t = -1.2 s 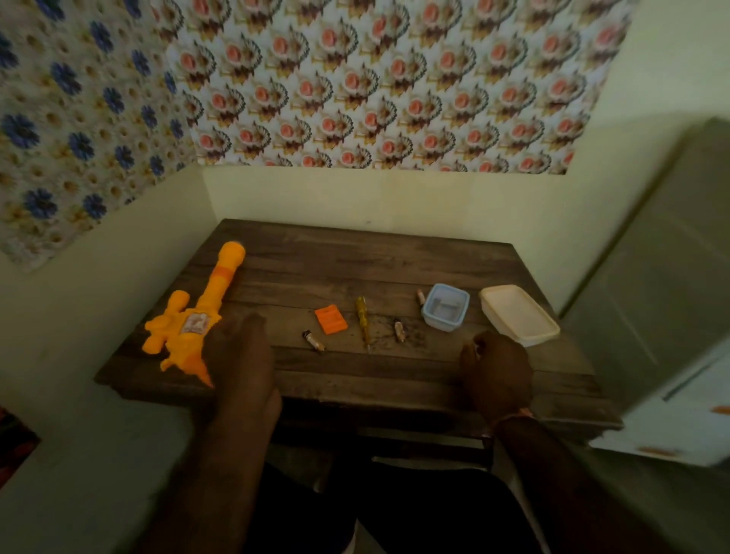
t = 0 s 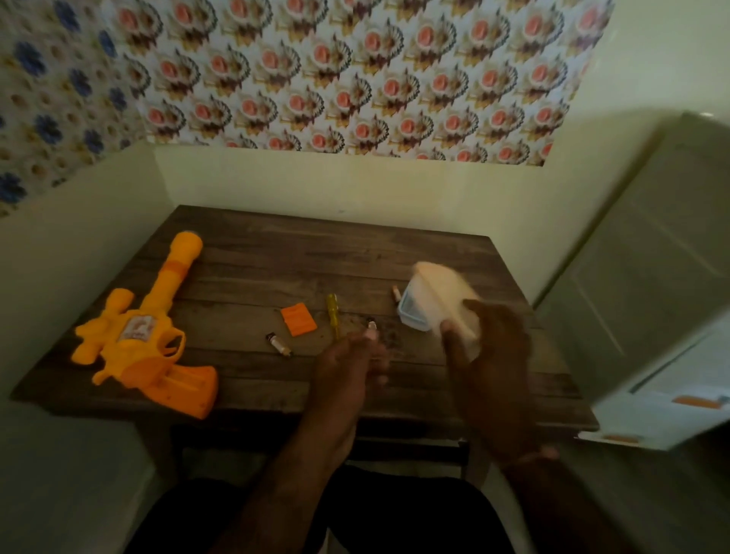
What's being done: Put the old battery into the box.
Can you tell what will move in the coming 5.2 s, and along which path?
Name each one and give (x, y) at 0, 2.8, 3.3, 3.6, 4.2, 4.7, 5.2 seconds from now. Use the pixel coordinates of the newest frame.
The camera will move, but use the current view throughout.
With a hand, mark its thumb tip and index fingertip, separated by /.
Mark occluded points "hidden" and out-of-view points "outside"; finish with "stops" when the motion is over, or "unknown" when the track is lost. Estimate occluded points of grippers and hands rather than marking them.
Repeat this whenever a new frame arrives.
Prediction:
large white plastic box: (443, 306) (208, 346) (225, 348) (234, 350) (252, 352) (249, 356) (256, 353)
translucent beige lid: (447, 297) (425, 377) stops
gold and black AA battery: (278, 344) hidden (302, 308) (290, 328) (262, 369) (265, 372) (269, 375)
gold and black AA battery: (372, 329) (372, 329) (372, 329) (372, 329) (370, 326) (246, 324) (277, 366)
left hand: (370, 332)/(384, 340) (160, 334)/(196, 312) unknown
right hand: (448, 324)/(465, 303) (306, 346)/(313, 342) (302, 304)/(304, 311) (213, 328)/(229, 315) (370, 327)/(377, 329) (241, 323)/(249, 314) (385, 289)/(391, 270)

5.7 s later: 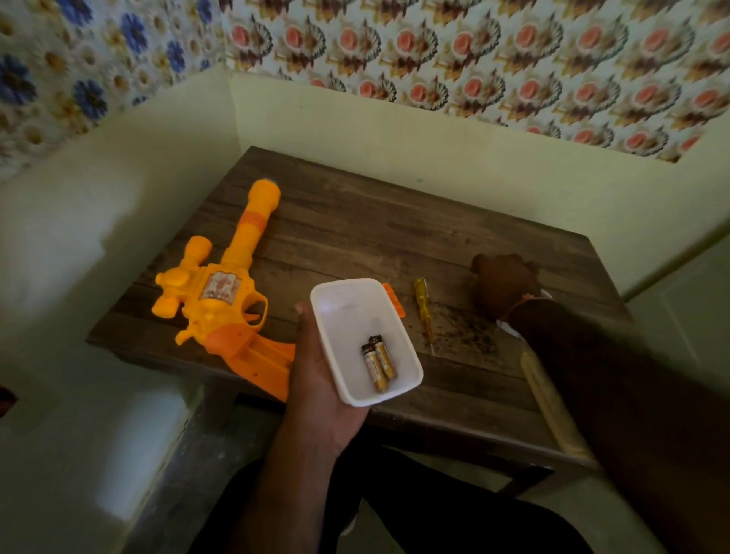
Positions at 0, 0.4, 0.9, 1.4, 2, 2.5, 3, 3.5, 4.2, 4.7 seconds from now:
large white plastic box: (365, 340) (362, 343) (362, 354) (373, 371) (385, 377) (391, 375) (394, 380) (416, 386) (434, 414) (466, 391)
translucent beige lid: (552, 404) (552, 404) (552, 404) (564, 392) (628, 390) (433, 388) (400, 384) (418, 383) (435, 410) (467, 388)
gold and black AA battery: (374, 368) (371, 367) (372, 375) (380, 386) (393, 392) (400, 393) (407, 394) (424, 403) hidden hidden
gold and black AA battery: (383, 358) (380, 359) (383, 374) (397, 390) (409, 396) (415, 397) (421, 398) (440, 409) hidden hidden
gold and black AA battery: (470, 283) (445, 270) (355, 373) (368, 389) (378, 394) (380, 396) (381, 398) (392, 409) hidden hidden
left hand: (315, 313)/(364, 298) (312, 310)/(360, 296) (311, 319)/(357, 302) (332, 325)/(371, 319) (344, 328)/(388, 328) (361, 326)/(406, 328) (356, 335)/(407, 332) (371, 323)/(419, 332) (387, 322)/(388, 338) (446, 342)/(449, 381)
right hand: (480, 281)/(481, 270) (442, 243)/(445, 236) (498, 313)/(509, 318) (529, 408)/(573, 383) (620, 368)/(588, 371) (450, 374)/(426, 367) (419, 361)/(417, 343) (440, 328)/(420, 350) (455, 346)/(427, 376) (501, 353)/(467, 358)

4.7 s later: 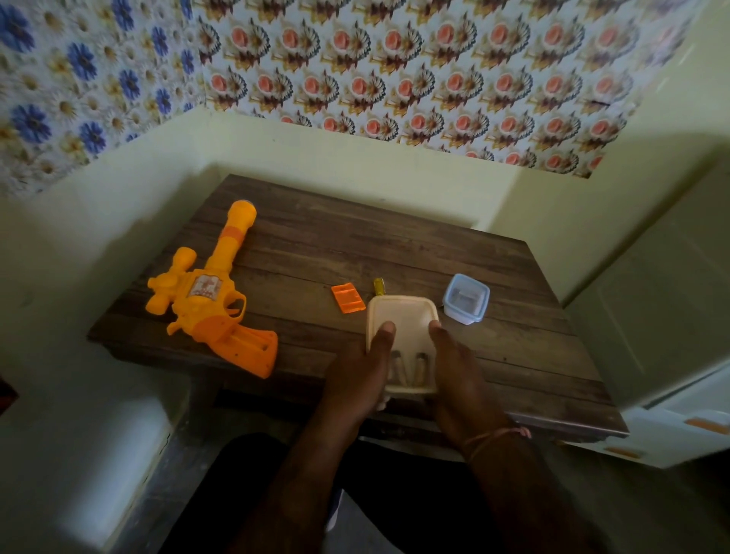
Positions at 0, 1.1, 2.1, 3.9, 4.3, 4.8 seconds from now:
large white plastic box: (403, 347) (527, 320) stops
translucent beige lid: (403, 344) (529, 314) stops
small white plastic box: (465, 303) (465, 303) (462, 293) (362, 348) (369, 340) (373, 344)
small blue lid: (467, 296) (467, 296) (466, 286) (367, 325) (415, 290) (427, 330)
left hand: (389, 315)/(397, 351) (370, 309)/(392, 330) (366, 304)/(389, 327) (348, 330)/(377, 333) (352, 305)/(391, 307) (347, 308)/(378, 309)
right hand: (433, 322)/(407, 328) (548, 328)/(546, 339) (463, 315)/(465, 303) (360, 347)/(359, 319) (432, 283)/(425, 280) (452, 348)/(466, 337)

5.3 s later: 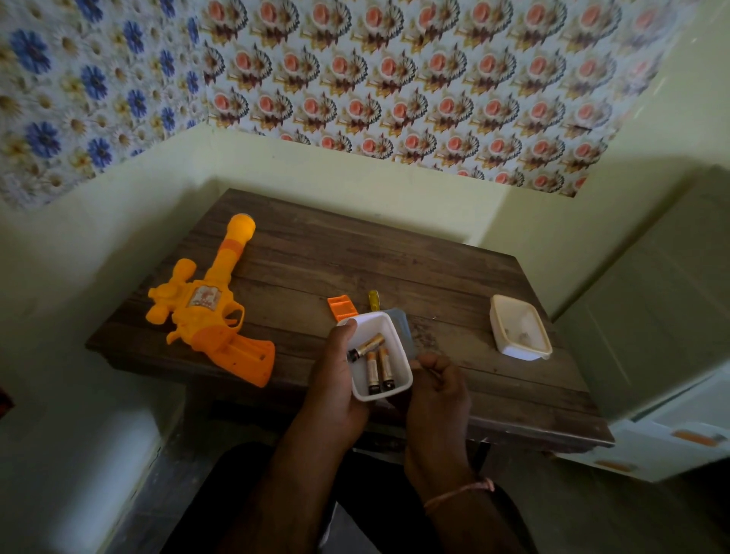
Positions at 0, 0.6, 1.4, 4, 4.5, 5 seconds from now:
small white plastic box: (378, 355) (383, 361) (459, 347) hidden (403, 347) (468, 304)
small blue lid: (399, 331) (393, 325) (401, 306) (405, 299) stops
gold and black AA battery: (366, 347) (371, 352) (451, 341) hidden hidden hidden
gold and black AA battery: (372, 372) (372, 377) (453, 363) hidden hidden hidden
gold and black AA battery: (386, 368) (382, 375) (463, 362) hidden hidden hidden
left hand: (357, 324)/(378, 325) (360, 323)/(379, 336) (396, 294)/(394, 265) unknown
right hand: (412, 364)/(409, 359) (396, 368)/(402, 360) (473, 352)/(469, 359) (349, 418)/(383, 425) (401, 403)/(401, 383) (468, 323)/(468, 322)

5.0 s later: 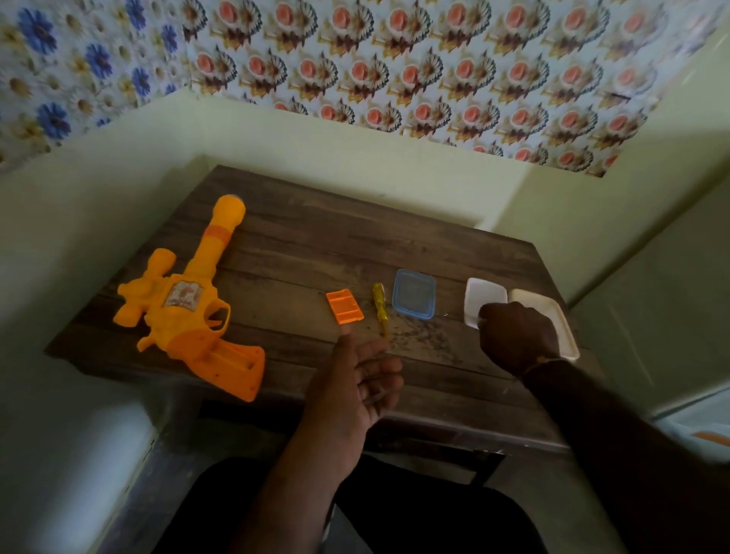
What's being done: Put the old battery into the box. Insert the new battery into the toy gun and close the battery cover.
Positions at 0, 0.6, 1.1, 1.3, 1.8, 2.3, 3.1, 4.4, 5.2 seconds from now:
orange toy gun: (184, 295) (184, 295) (192, 292) (237, 278) (256, 292) (274, 307) (269, 288) (283, 295) (264, 293)
gold and black AA battery: hidden hidden hidden hidden hidden (423, 368) (323, 363) hidden (304, 383)
gold and black AA battery: hidden hidden hidden hidden (442, 393) (427, 411) hidden hidden (409, 384)
gold and black AA battery: hidden hidden hidden hidden (450, 399) (429, 419) hidden hidden (415, 389)
left hand: (350, 329)/(390, 346) (229, 280)/(281, 290) (153, 332)/(167, 333) (201, 310)/(245, 322) (257, 312)/(276, 311) (273, 334)/(292, 331) (262, 310)/(282, 306) (267, 317)/(304, 313) (247, 317)/(275, 312)
right hand: (485, 323)/(484, 322) (297, 366)/(315, 317) (218, 387)/(245, 353) (245, 388)/(259, 364) (469, 329)/(425, 336) (416, 358)/(406, 349) (316, 366)/(313, 364) (286, 400)/(284, 381) (436, 331)/(410, 339)

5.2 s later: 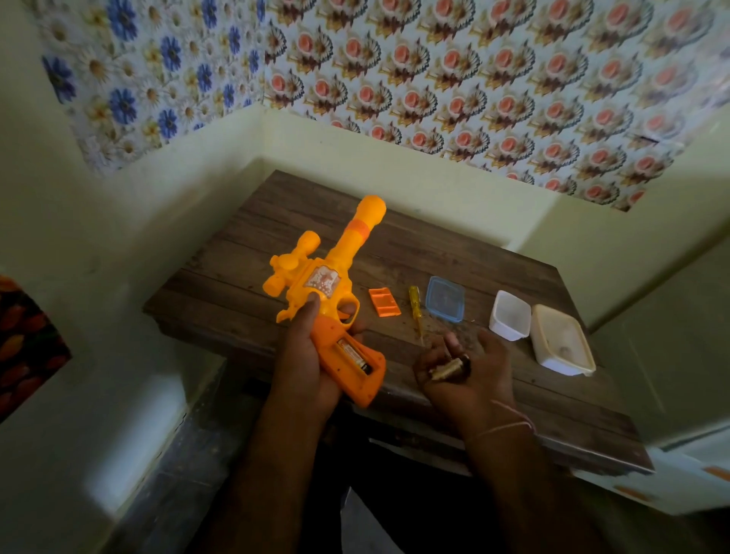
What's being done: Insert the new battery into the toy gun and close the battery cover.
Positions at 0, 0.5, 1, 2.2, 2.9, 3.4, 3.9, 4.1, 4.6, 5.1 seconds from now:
gold and black AA battery: (445, 368) (436, 337) (387, 347) (353, 353) (353, 355) (354, 356) stops
gold and black AA battery: (451, 372) (450, 351) hidden hidden hidden (402, 346) (398, 350) (381, 363) (358, 359) (357, 363)
left hand: (317, 294)/(334, 295) (324, 296)/(340, 298) (328, 295)/(348, 300) (323, 295)/(352, 303) (325, 298)/(356, 305) (318, 296)/(340, 299) (321, 298)/(339, 299) (321, 296)/(342, 298) (323, 295)/(351, 301) (325, 294)/(361, 305)
right hand: (472, 324)/(449, 330) (438, 329)/(436, 316) (392, 347)/(397, 342) (339, 391)/(335, 347) (336, 387)/(334, 339) (398, 350)/(386, 314) (394, 357)/(394, 324) (378, 373)/(369, 350) (370, 369)/(354, 338) (376, 365)/(376, 344)

